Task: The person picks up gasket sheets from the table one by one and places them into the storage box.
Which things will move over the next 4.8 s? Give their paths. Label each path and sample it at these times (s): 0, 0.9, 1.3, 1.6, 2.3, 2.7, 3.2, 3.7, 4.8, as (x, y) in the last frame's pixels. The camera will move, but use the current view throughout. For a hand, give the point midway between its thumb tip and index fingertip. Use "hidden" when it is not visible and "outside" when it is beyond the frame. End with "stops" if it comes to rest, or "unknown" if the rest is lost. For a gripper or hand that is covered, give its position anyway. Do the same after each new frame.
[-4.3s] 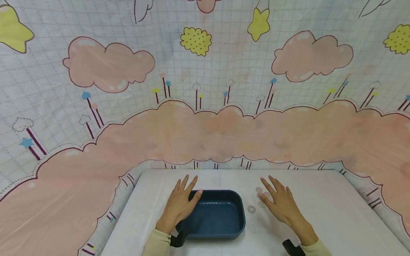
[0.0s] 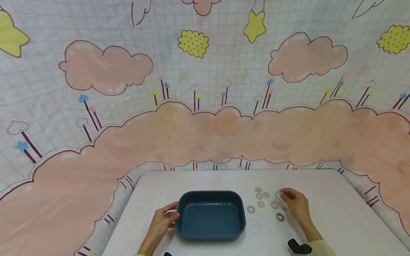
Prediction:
silver metal washer: (279, 195) (256, 188) (245, 189) (236, 191) (216, 195) (207, 199) (201, 203) (199, 205) (191, 214)
right hand: (276, 193) (254, 186) (243, 187) (234, 189) (213, 193) (206, 197) (199, 200) (198, 202) (215, 195)

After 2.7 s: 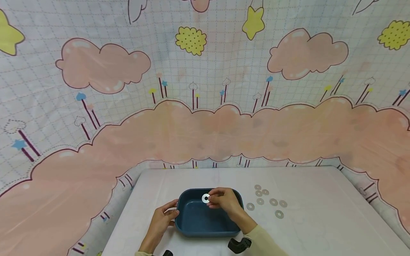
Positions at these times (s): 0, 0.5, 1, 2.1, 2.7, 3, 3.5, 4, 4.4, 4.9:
silver metal washer: (206, 198) (200, 202) (198, 203) (190, 214) stops
right hand: (204, 196) (198, 199) (196, 201) (213, 194) (232, 189) (245, 191) (261, 194) (272, 194) (279, 192) (282, 197)

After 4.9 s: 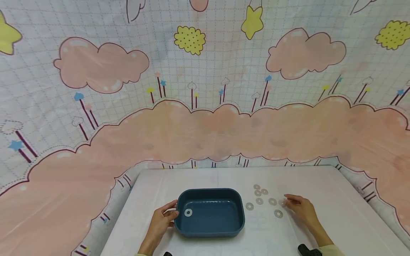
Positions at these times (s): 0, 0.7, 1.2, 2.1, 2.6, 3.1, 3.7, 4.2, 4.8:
silver metal washer: (282, 203) (283, 203) (283, 204) (272, 198) (260, 191) (244, 188) (226, 191) (210, 197) (195, 206)
right hand: (280, 198) (279, 203) (280, 204) (269, 195) (258, 189) (242, 185) (223, 189) (207, 195) (192, 204)

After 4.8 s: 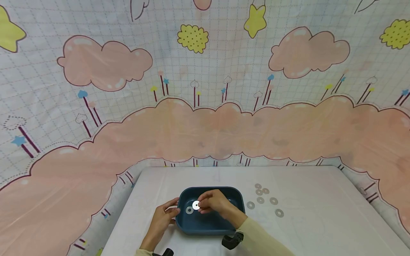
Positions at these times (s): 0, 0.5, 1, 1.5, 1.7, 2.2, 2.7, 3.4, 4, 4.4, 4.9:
silver metal washer: (197, 205) (192, 211) (191, 217) (189, 223) stops
right hand: (194, 203) (189, 208) (189, 210) (198, 204) (203, 201) (216, 194) (236, 191) (258, 188) (271, 191) (273, 193) (273, 196)

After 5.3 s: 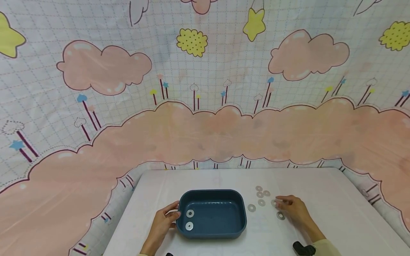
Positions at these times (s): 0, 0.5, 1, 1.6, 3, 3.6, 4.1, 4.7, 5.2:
silver metal washer: (275, 203) (275, 203) (277, 205) (277, 202) (248, 193) (231, 193) (220, 195) (206, 200) (201, 204)
right hand: (272, 201) (271, 203) (275, 204) (274, 199) (246, 190) (229, 190) (217, 193) (203, 197) (198, 202)

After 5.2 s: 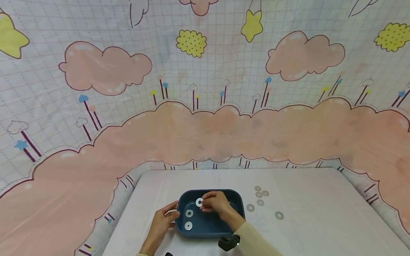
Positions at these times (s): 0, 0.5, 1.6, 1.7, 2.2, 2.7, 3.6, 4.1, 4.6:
right hand: (197, 201) (196, 204) (208, 195) (210, 194) (225, 190) (243, 190) (267, 190) (273, 198) (277, 206)

